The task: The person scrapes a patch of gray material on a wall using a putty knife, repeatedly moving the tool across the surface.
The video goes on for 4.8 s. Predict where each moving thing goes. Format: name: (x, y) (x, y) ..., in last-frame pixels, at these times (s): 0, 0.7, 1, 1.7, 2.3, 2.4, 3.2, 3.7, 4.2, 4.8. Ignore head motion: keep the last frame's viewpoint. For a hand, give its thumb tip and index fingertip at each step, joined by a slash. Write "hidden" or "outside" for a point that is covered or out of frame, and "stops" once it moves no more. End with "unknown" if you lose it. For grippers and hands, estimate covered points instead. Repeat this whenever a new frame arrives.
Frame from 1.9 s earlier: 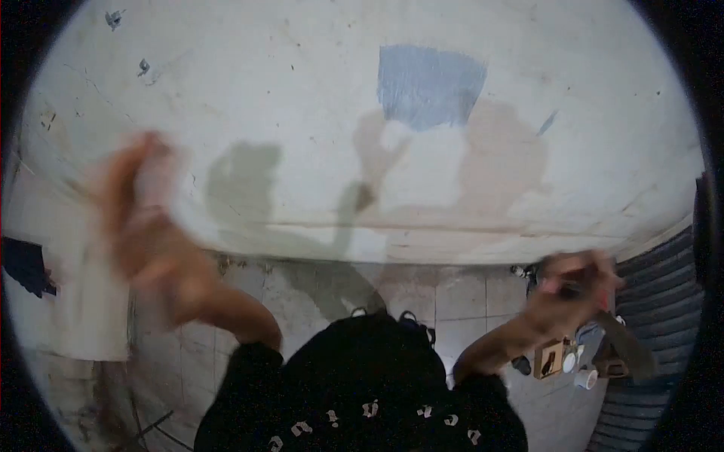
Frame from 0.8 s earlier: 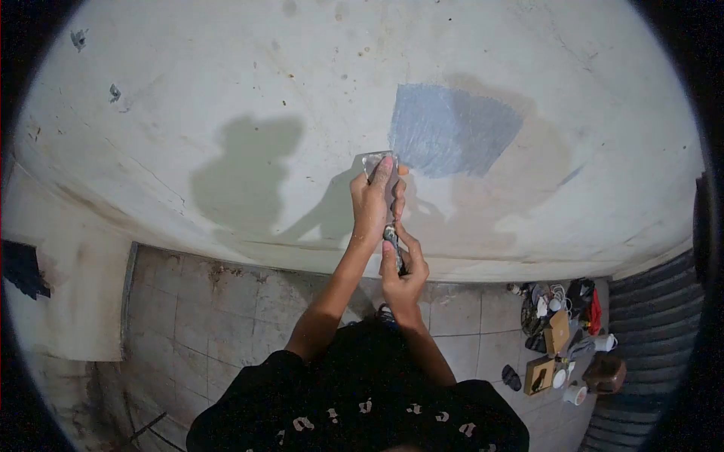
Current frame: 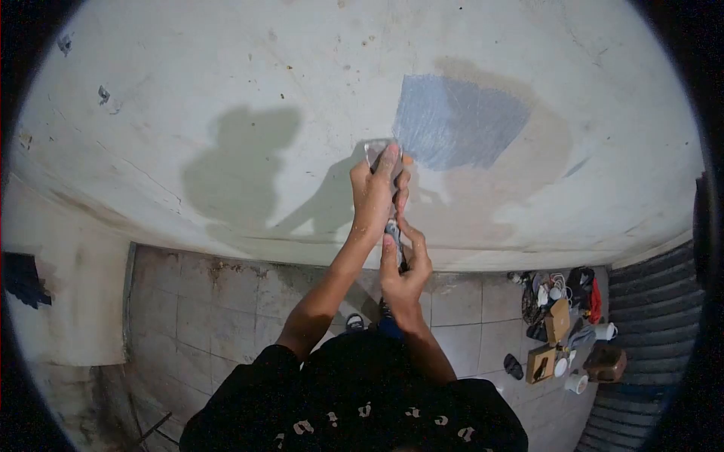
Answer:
metal putty knife with black handle: (393, 194) (388, 206) (395, 191) (393, 185) (388, 183) (389, 173) (390, 173) (393, 190) (391, 199) (387, 193)
left hand: (394, 141)/(406, 163) (390, 152)/(403, 171) (400, 140)/(414, 156) (393, 134)/(408, 150) (390, 129)/(405, 151) (391, 126)/(405, 150) (394, 122)/(404, 145) (397, 128)/(406, 152) (387, 139)/(409, 150) (385, 134)/(406, 151)

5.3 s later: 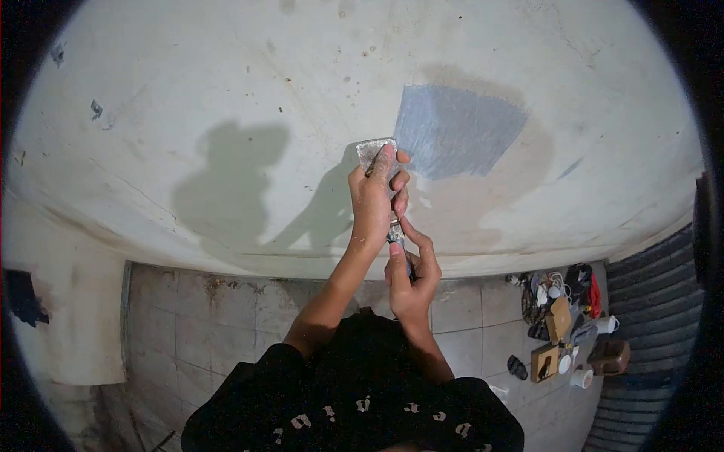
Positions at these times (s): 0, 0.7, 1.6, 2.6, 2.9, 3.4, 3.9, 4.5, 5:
metal putty knife with black handle: (390, 198) (389, 197) (398, 182) (398, 189) (398, 181) (397, 186) (388, 236) (386, 219) (392, 211)
right hand: (393, 248)/(400, 223) (393, 242)/(401, 219) (401, 232)/(409, 206) (404, 234)/(409, 209) (404, 233)/(411, 206) (407, 234)/(412, 208) (385, 270)/(397, 246) (396, 255)/(395, 232) (402, 249)/(402, 224)

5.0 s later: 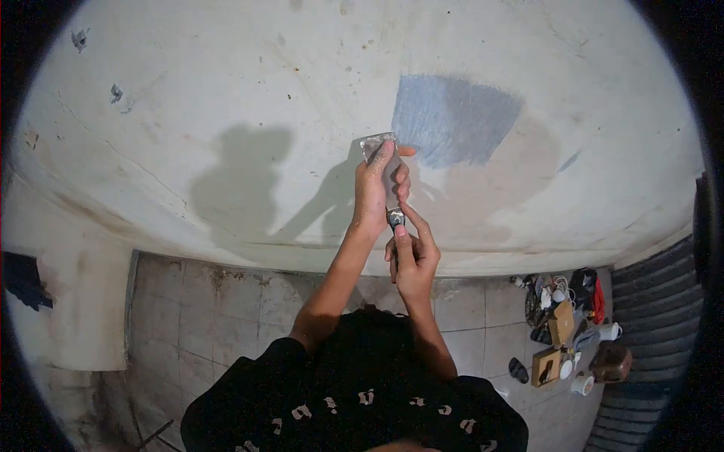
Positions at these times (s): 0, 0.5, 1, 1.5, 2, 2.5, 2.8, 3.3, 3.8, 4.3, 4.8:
metal putty knife with black handle: (390, 192) (391, 193) (390, 195) (387, 199) (387, 199) (388, 196) (388, 196) (405, 145) (398, 170) (411, 226) (391, 207)
left hand: (387, 141)/(409, 155) (389, 144)/(401, 163) (392, 143)/(404, 162) (390, 150)/(402, 167) (380, 152)/(404, 168) (373, 143)/(395, 168) (352, 145)/(385, 165) (355, 159)/(370, 172) (365, 166)/(376, 177) (346, 182)/(356, 179) (390, 172)/(407, 182)
right hand: (399, 229)/(401, 206) (399, 231)/(399, 210) (394, 229)/(395, 210) (391, 229)/(392, 209) (397, 231)/(396, 211) (396, 230)/(397, 213) (395, 233)/(403, 211) (397, 181)/(404, 152) (390, 207)/(398, 176) (412, 258)/(400, 246) (400, 238)/(398, 218)

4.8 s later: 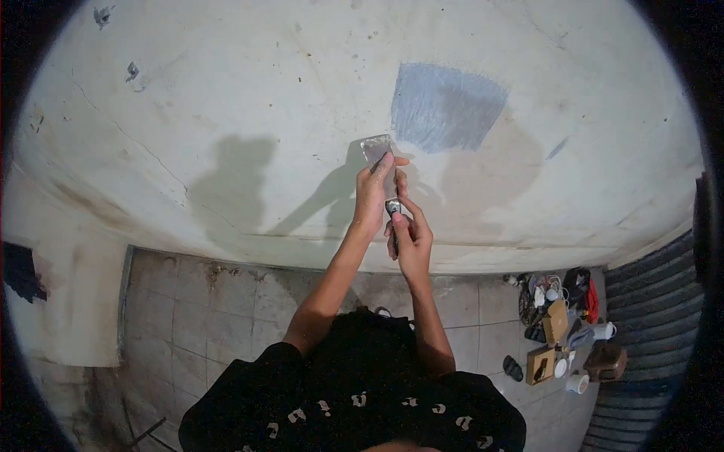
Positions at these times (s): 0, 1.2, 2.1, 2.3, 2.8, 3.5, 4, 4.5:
metal putty knife with black handle: (389, 186) (389, 182) (397, 183) (395, 184) (390, 183) (390, 181) (395, 164) (392, 177)
left hand: (389, 152)/(405, 163) (389, 145)/(400, 165) (389, 152)/(403, 170) (390, 147)/(412, 166) (390, 147)/(404, 167) (391, 145)/(401, 170) (396, 127)/(406, 153) (393, 135)/(401, 161)
right hand: (398, 215)/(396, 198) (388, 216)/(398, 206) (398, 226)/(399, 216) (399, 222)/(394, 211) (392, 220)/(403, 202) (389, 218)/(399, 203) (397, 202)/(404, 186) (392, 210)/(399, 199)

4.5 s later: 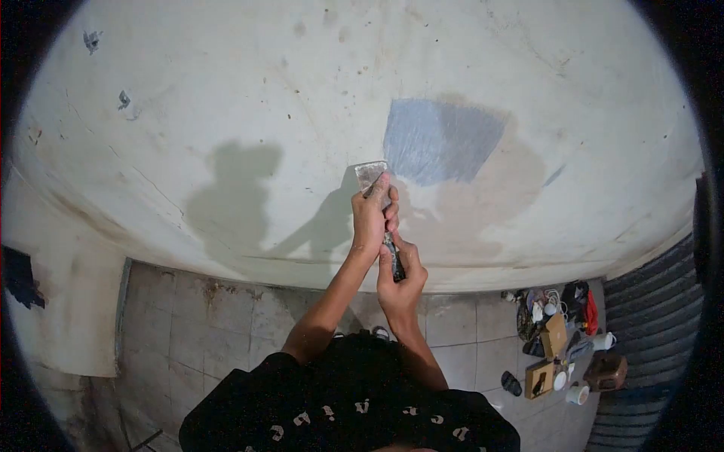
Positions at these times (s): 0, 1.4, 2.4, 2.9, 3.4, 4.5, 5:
metal putty knife with black handle: (384, 215) (380, 202) (379, 202) (379, 202) (380, 189) (380, 199) (385, 181)
left hand: (386, 172)/(393, 199) (382, 158)/(390, 186) (382, 153)/(391, 185) (382, 155)/(389, 188) (387, 142)/(392, 177) (385, 153)/(389, 186) (388, 139)/(393, 176)
right hand: (384, 248)/(392, 236) (379, 240)/(389, 223) (379, 240)/(388, 227) (378, 239)/(387, 225) (377, 233)/(387, 221) (379, 236)/(388, 224) (382, 226)/(390, 215)

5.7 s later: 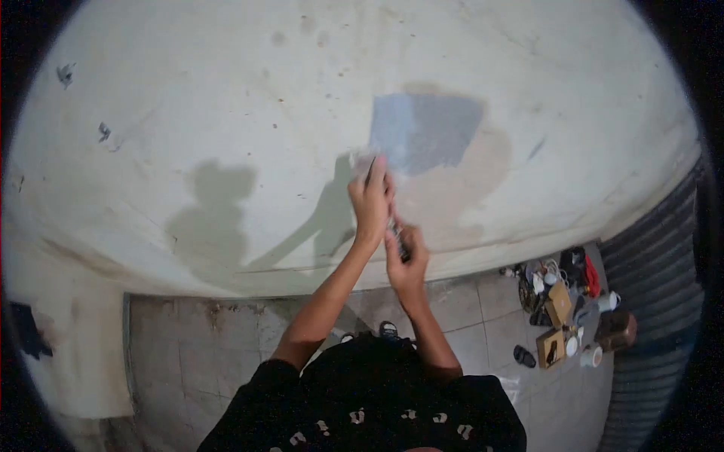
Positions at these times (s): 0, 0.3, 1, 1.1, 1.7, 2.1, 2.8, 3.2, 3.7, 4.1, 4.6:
metal putty knife with black handle: (386, 203) (391, 293) (411, 234) (412, 225) (391, 197) (386, 196) (375, 201) stops
left hand: (378, 162)/(387, 190) (394, 260)/(394, 279) (398, 214)/(408, 221) (403, 207)/(413, 211) (372, 163)/(387, 167) (370, 156)/(387, 172) (370, 154)/(382, 176) (370, 156)/(381, 176) unknown
right hand: (386, 238)/(393, 223) (388, 320)/(397, 304) (421, 270)/(412, 255) (428, 256)/(414, 244) (412, 229)/(409, 202) (401, 230)/(402, 209) (381, 234)/(386, 215) stops

